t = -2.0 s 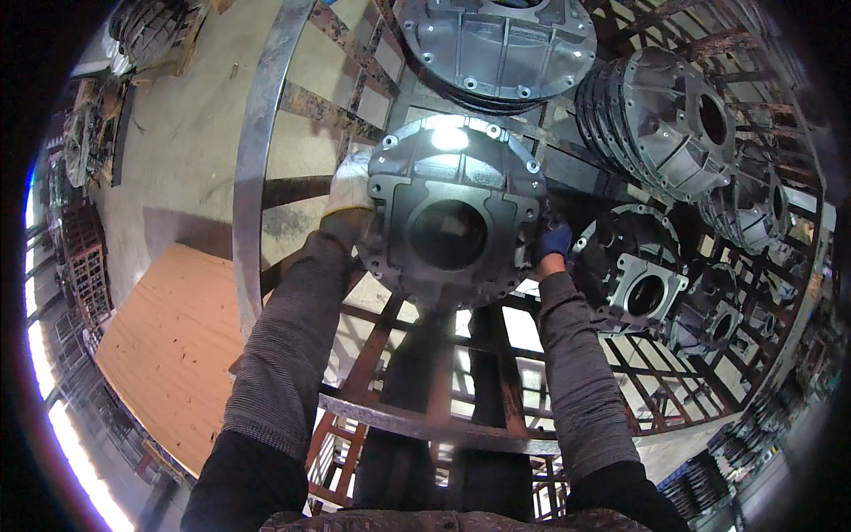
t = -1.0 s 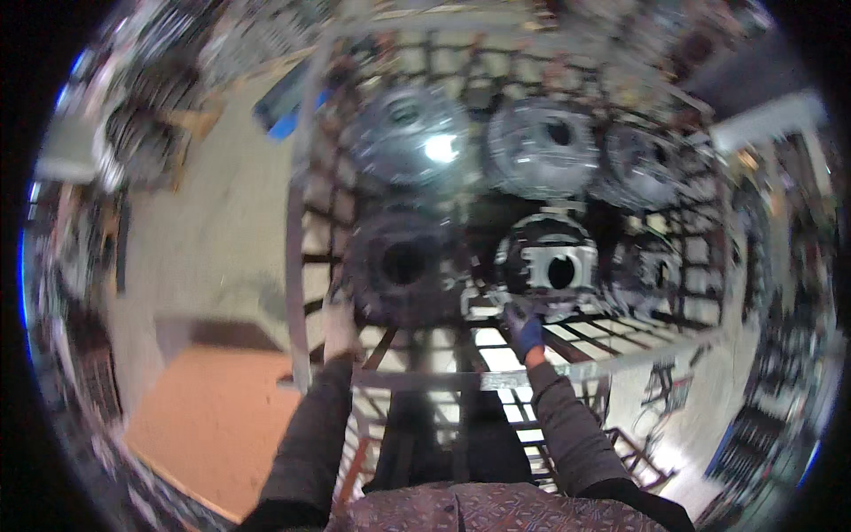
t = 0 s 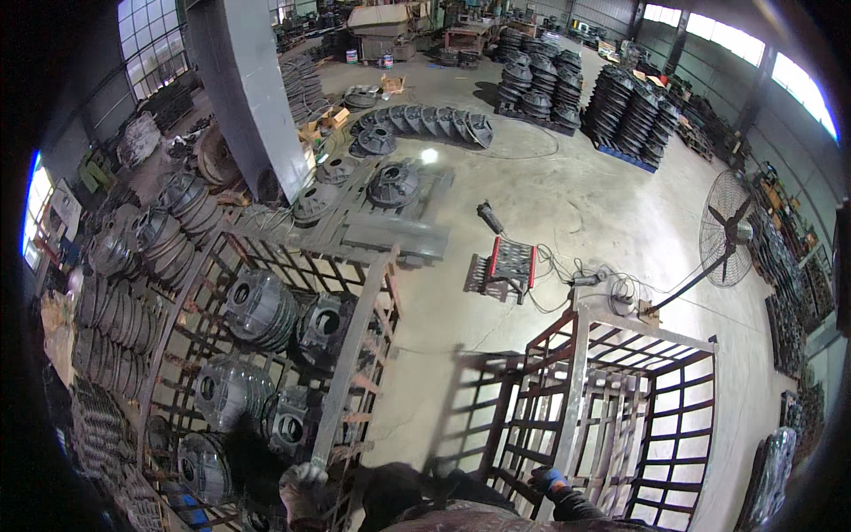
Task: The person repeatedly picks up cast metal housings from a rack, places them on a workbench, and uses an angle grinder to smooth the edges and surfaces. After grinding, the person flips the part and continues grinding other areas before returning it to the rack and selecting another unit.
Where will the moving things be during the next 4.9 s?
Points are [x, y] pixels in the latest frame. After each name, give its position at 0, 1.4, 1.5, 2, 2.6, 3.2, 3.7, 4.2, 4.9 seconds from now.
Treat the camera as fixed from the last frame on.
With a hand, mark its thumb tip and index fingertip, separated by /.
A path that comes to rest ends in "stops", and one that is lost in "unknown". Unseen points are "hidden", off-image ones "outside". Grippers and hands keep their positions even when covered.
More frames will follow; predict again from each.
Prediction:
cast metal bell housing: [394, 185] [394, 185] [394, 185] [394, 185] [394, 187] [398, 191] [406, 234] stops
left hand: [287, 466]/[296, 456] [359, 212]/[363, 203] [360, 219]/[363, 212] [380, 258]/[387, 259] [502, 227]/[510, 228] [507, 242]/[512, 244] [434, 254]/[437, 263] [408, 201]/[411, 206] [446, 206]/[444, 205]
right hand: [527, 478]/[528, 476] [550, 228]/[548, 231] [536, 215]/[533, 218] [499, 195]/[502, 199] [407, 185]/[407, 187] [402, 194]/[401, 193] [419, 233]/[418, 235] [447, 213]/[446, 213] [491, 228]/[494, 228]

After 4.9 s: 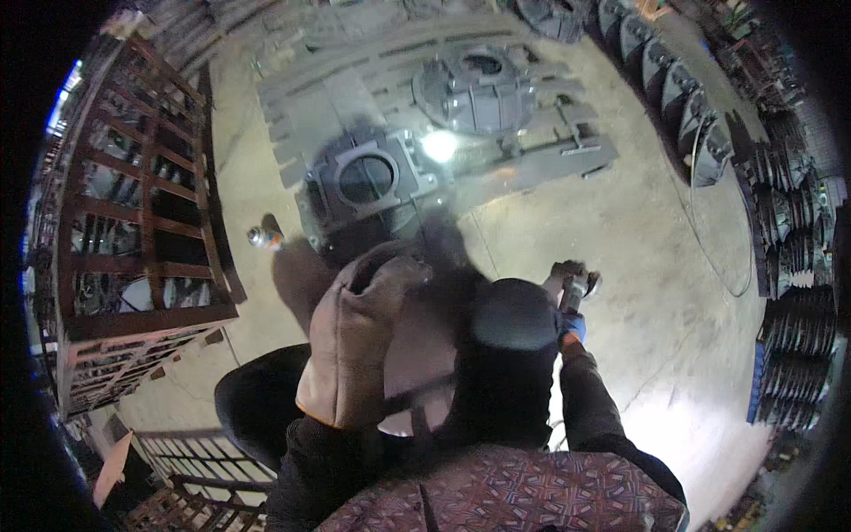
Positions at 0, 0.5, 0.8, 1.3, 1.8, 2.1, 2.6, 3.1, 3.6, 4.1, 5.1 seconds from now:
corded angle grinder: [572, 299] [658, 378] [663, 436] [641, 415] [642, 403] [686, 381] [624, 297] [488, 268] [452, 279] [451, 277] [469, 274]
left hand: [395, 272]/[411, 253] [568, 423]/[590, 393] [644, 455]/[641, 436] [686, 397]/[675, 394] [674, 353]/[681, 351] [659, 369]/[669, 341] [251, 202]/[274, 195] [393, 219]/[380, 197] [401, 217]/[395, 199] [398, 216]/[397, 200] [380, 226]/[386, 212]
right hand: [555, 310]/[560, 312] [651, 410]/[607, 360] [644, 451]/[610, 409] [636, 372]/[622, 348] [641, 376]/[631, 342] [674, 374]/[666, 350] [620, 294]/[621, 286] [494, 300]/[499, 272] [465, 304]/[466, 275] [463, 307]/[463, 271] [475, 307]/[481, 274]

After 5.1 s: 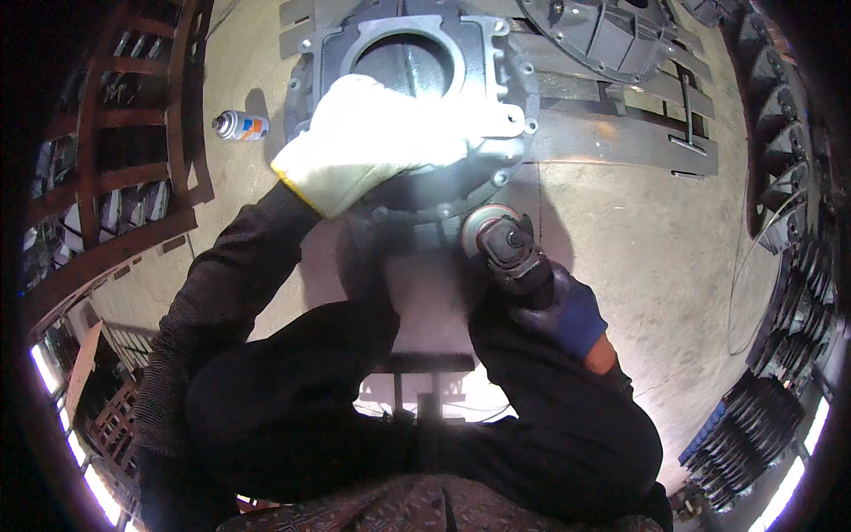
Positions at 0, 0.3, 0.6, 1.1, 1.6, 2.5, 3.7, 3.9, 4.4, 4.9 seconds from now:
corded angle grinder: [517, 263] [530, 262] [518, 256] [512, 260] [511, 251] [515, 256] [511, 245] [512, 245] [511, 247] [516, 254]
left hand: [407, 155]/[423, 132] [414, 149]/[397, 127] [428, 141]/[420, 121] [435, 133]/[419, 120] [445, 136]/[400, 122] [447, 138]/[402, 115] [437, 136]/[408, 111] [439, 137]/[410, 109] [435, 136]/[424, 113] [448, 138]/[409, 111]
right hand: [509, 312]/[529, 261] [513, 304]/[537, 265] [512, 298]/[533, 256] [501, 293]/[522, 251] [500, 289]/[524, 243] [505, 295]/[532, 251] [500, 285]/[529, 244] [498, 285]/[527, 245] [501, 287]/[526, 249] [505, 295]/[534, 251]

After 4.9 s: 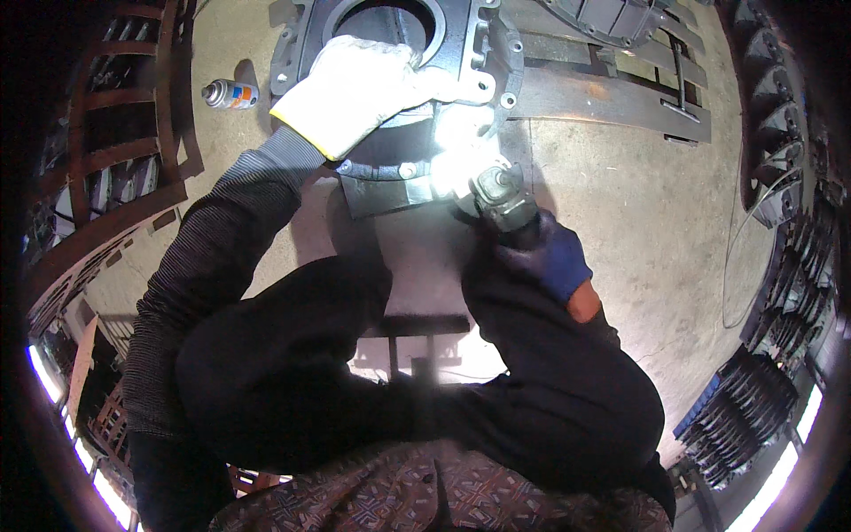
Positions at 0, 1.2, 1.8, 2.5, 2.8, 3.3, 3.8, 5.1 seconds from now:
left hand: [439, 88]/[399, 66] [421, 90]/[422, 66] [437, 88]/[394, 68] [436, 90]/[398, 70] [435, 88]/[397, 71] [429, 90]/[404, 68] [430, 94]/[421, 70] [422, 87]/[405, 67]

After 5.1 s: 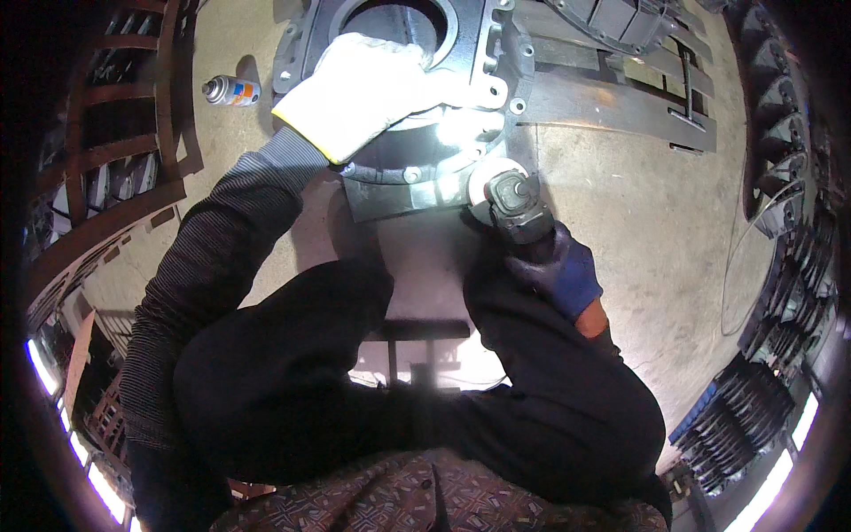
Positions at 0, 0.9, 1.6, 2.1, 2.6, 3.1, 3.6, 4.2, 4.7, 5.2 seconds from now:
corded angle grinder: [524, 221] [520, 224] [509, 211] [580, 221] [592, 215] [632, 167] [634, 171] [624, 178] [618, 207] [574, 217]
left hand: [430, 90]/[413, 68] [449, 97]/[407, 68] [448, 98]/[409, 71] [428, 82]/[387, 64] [448, 101]/[438, 55] [573, 249]/[575, 253] [600, 277]/[583, 264] [562, 261]/[558, 233] [421, 55]/[458, 17] [420, 106]/[444, 83]
right hand: [507, 259]/[535, 220] [505, 261]/[532, 218] [500, 255]/[527, 205] [559, 244]/[572, 225] [575, 220]/[585, 210] [609, 183]/[620, 151] [627, 179]/[624, 163] [639, 177]/[607, 161] [619, 205]/[614, 187] [550, 242]/[569, 216]

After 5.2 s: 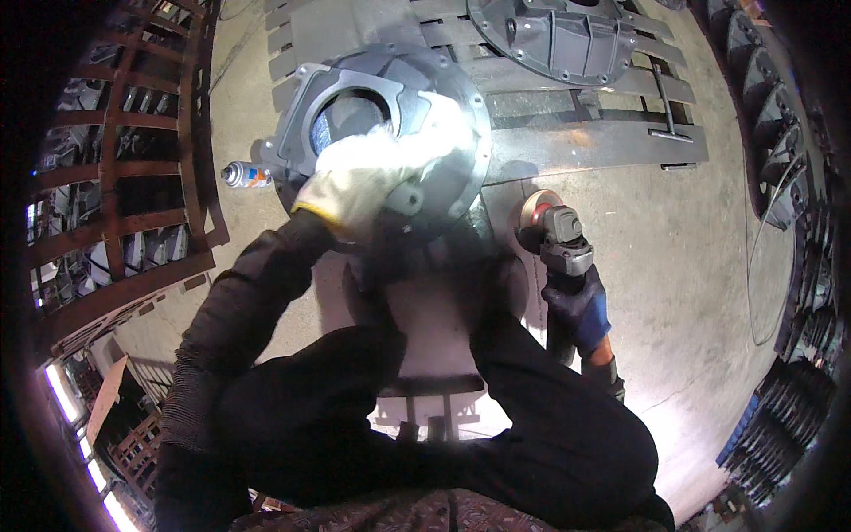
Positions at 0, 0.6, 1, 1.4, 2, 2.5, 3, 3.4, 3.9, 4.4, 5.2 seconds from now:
cast metal bell housing: [379, 140] [378, 147] [379, 145] [390, 142] [388, 144] [389, 142] [388, 144] [389, 145] [388, 143] [394, 143] [405, 151]
corded angle grinder: [565, 263] [541, 271] [534, 274] [532, 273] [529, 275] [524, 276] [501, 270] [493, 267] [514, 276] [523, 274] [495, 274]
left hand: [397, 186]/[415, 162] [383, 179]/[402, 154] [354, 170]/[375, 145] [408, 182]/[412, 147] [409, 172]/[431, 146] [373, 170]/[377, 139] [399, 171]/[400, 143] [404, 172]/[405, 141] [390, 176]/[395, 143] [391, 185]/[393, 158] [383, 166]/[386, 144]
right hand: [543, 291]/[563, 263] [519, 302]/[544, 268] [515, 308]/[541, 267] [512, 306]/[537, 265] [512, 311]/[536, 270] [505, 313]/[527, 271] [501, 308]/[513, 261] [497, 309]/[514, 253] [498, 315]/[520, 274] [504, 316]/[526, 272] [500, 316]/[513, 263]

